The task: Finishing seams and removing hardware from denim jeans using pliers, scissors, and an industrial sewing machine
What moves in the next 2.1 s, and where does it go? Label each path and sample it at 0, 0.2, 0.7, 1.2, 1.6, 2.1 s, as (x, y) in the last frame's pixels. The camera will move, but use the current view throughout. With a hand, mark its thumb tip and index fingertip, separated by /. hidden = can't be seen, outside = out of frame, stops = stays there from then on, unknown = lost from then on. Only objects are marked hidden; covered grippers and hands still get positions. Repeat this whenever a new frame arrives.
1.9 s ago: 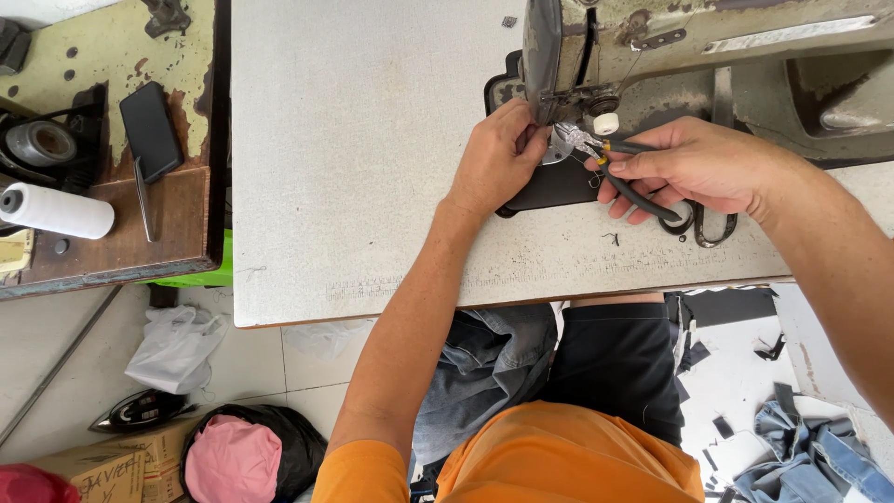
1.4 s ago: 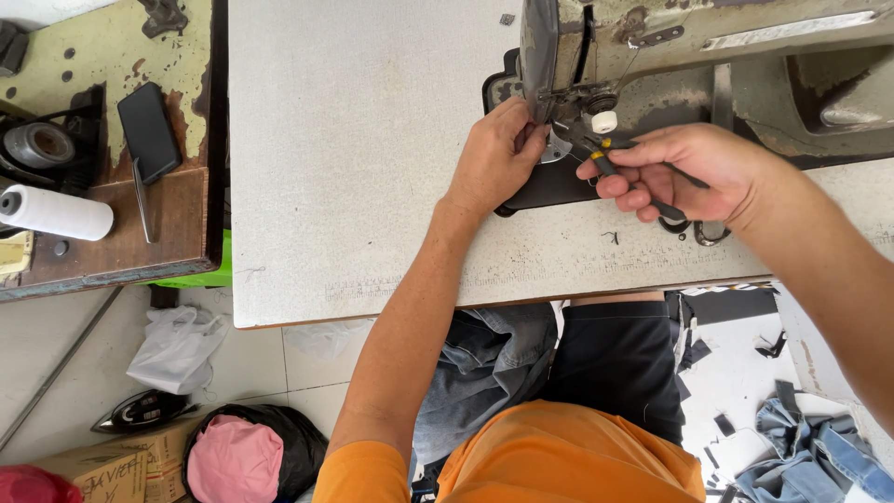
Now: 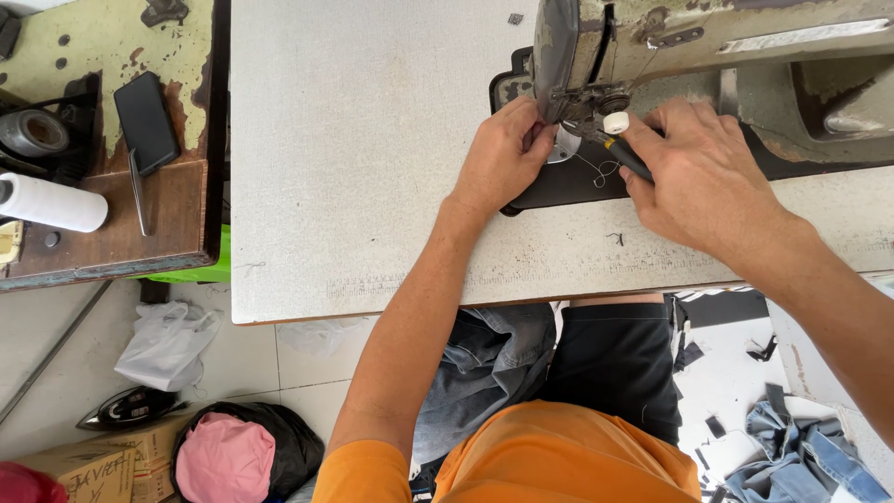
right hand: (629, 175)/(630, 127) (629, 172)/(632, 124) (633, 173)/(633, 130) (634, 166)/(622, 142) (625, 166)/(615, 145) (626, 167)/(613, 148)

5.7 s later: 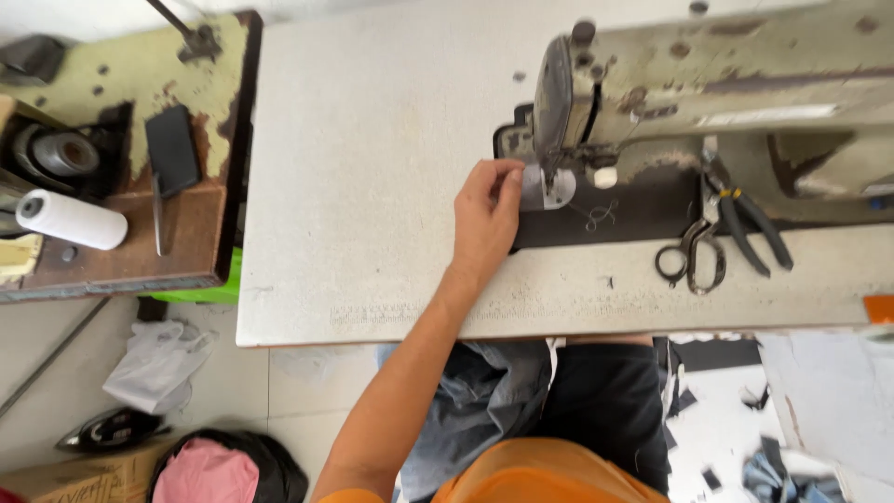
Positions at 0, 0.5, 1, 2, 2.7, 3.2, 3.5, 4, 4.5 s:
large metal tailor's scissors: (703, 224) (703, 224) (703, 224) (703, 224) (709, 229) (719, 365) (612, 362) (627, 258) (523, 280)
left hand: (513, 171)/(521, 171) (595, 125)/(585, 110) (560, 254)/(588, 250) (585, 242)/(590, 241) (556, 260)/(559, 266) (542, 268)/(545, 278) (548, 270)/(545, 277) (520, 195)/(523, 203) (521, 217)/(514, 232)
right hand: (867, 273)/(856, 270) outside (707, 237)/(689, 211) (645, 292)/(621, 279) (694, 274)/(707, 238) (809, 405)/(713, 357) (670, 394)/(614, 358) (670, 300)/(665, 254) (570, 338)/(574, 288)

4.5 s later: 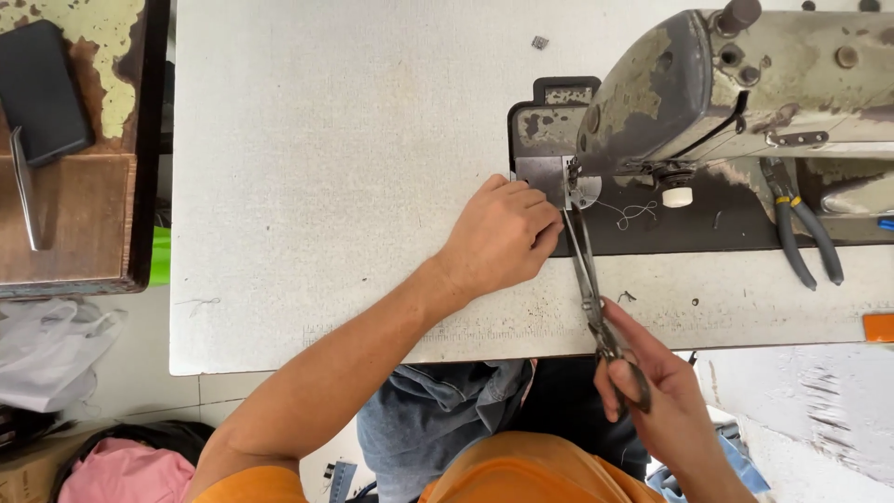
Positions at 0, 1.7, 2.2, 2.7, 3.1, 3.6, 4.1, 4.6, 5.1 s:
large metal tailor's scissors: (598, 321) (720, 245) stops
left hand: (555, 219)/(543, 235) (560, 169)/(557, 189) (562, 172)/(554, 192) (559, 171)/(556, 178) stops
right hand: (610, 365)/(604, 300) (854, 252)/(839, 255) (611, 178)/(594, 185) (580, 178)/(579, 175) (594, 183)/(588, 192) (587, 184)/(581, 183) (599, 179)/(590, 181) (603, 181)/(595, 183) (604, 182)/(598, 182)

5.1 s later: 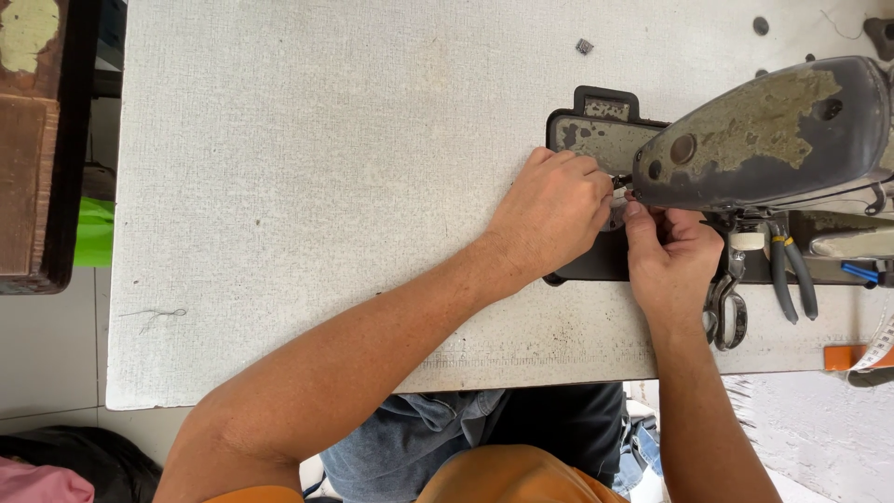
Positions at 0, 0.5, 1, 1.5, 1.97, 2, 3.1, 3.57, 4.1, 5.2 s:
faded blue-gray denim jeans: (412, 442) (412, 442) (412, 442) (412, 442) (412, 442) (412, 442) (412, 442) (439, 439) (456, 452) outside
left hand: (606, 195)/(595, 201) (606, 197)/(594, 205) (606, 197)/(597, 202) (606, 197)/(594, 203) (607, 198)/(596, 203) (608, 198)/(596, 204) (615, 248)/(609, 250) (443, 416)/(445, 388) outside outside
right hand: (639, 210)/(631, 209) (641, 209)/(632, 207) (630, 206)/(625, 201) (634, 204)/(628, 200) (630, 204)/(626, 200) (630, 204)/(625, 199) (684, 229)/(688, 219) (654, 411)/(630, 397) outside outside

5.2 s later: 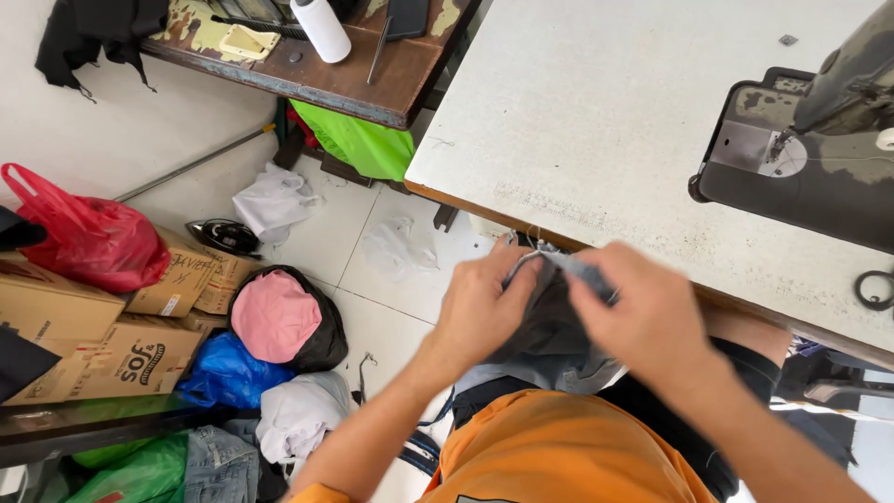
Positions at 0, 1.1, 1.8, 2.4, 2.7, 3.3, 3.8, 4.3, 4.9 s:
large metal tailor's scissors: (874, 289) (874, 289) (874, 289) (874, 289) (874, 289) (874, 289) (874, 289) (874, 289) (792, 240)
faded blue-gray denim jeans: (548, 324) (512, 309) (524, 315) (503, 321) (483, 284) (594, 254) (603, 246) (600, 247) (583, 277)
left hand: (537, 268)/(543, 265) (508, 327)/(520, 323) (507, 297)/(517, 290) (411, 197)/(427, 204) (439, 158)/(452, 152) (747, 147)/(736, 145) (752, 146)/(745, 146) (748, 163)/(727, 163) (688, 194)/(668, 200)
right hand: (566, 283)/(568, 263) (532, 323)/(528, 313) (526, 305)/(526, 298) (485, 272)/(481, 288) (485, 252)/(507, 260) (791, 170)/(826, 161) (767, 185)/(762, 157) (888, 245)/(860, 180) (789, 255)/(809, 240)

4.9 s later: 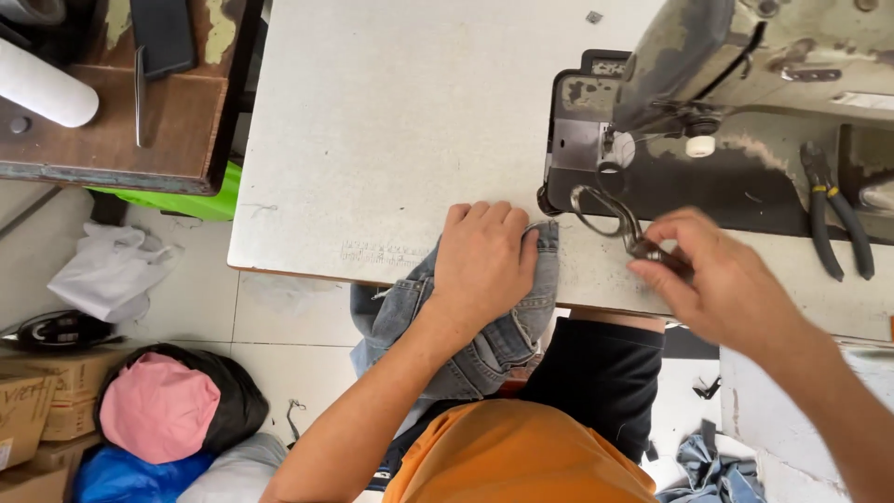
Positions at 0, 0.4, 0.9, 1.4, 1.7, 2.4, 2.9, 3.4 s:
large metal tailor's scissors: (640, 243) (619, 268) (653, 258) (791, 188) stops
faded blue-gray denim jeans: (464, 321) (458, 319) (464, 319) (497, 271) (499, 269) (497, 278) stops
left hand: (535, 231)/(519, 238) (533, 228)/(518, 236) (537, 227)/(525, 240) (598, 161)/(589, 156) (596, 157)/(588, 149) (597, 146)/(591, 140) (599, 158)/(591, 151) (598, 155)/(592, 149)
right hand: (640, 270)/(653, 246) (609, 309)/(620, 269) (647, 294)/(654, 260) (647, 162)/(661, 145) (624, 159)/(631, 161) (647, 152)/(651, 185) (638, 176)/(633, 170) (647, 148)/(647, 155)

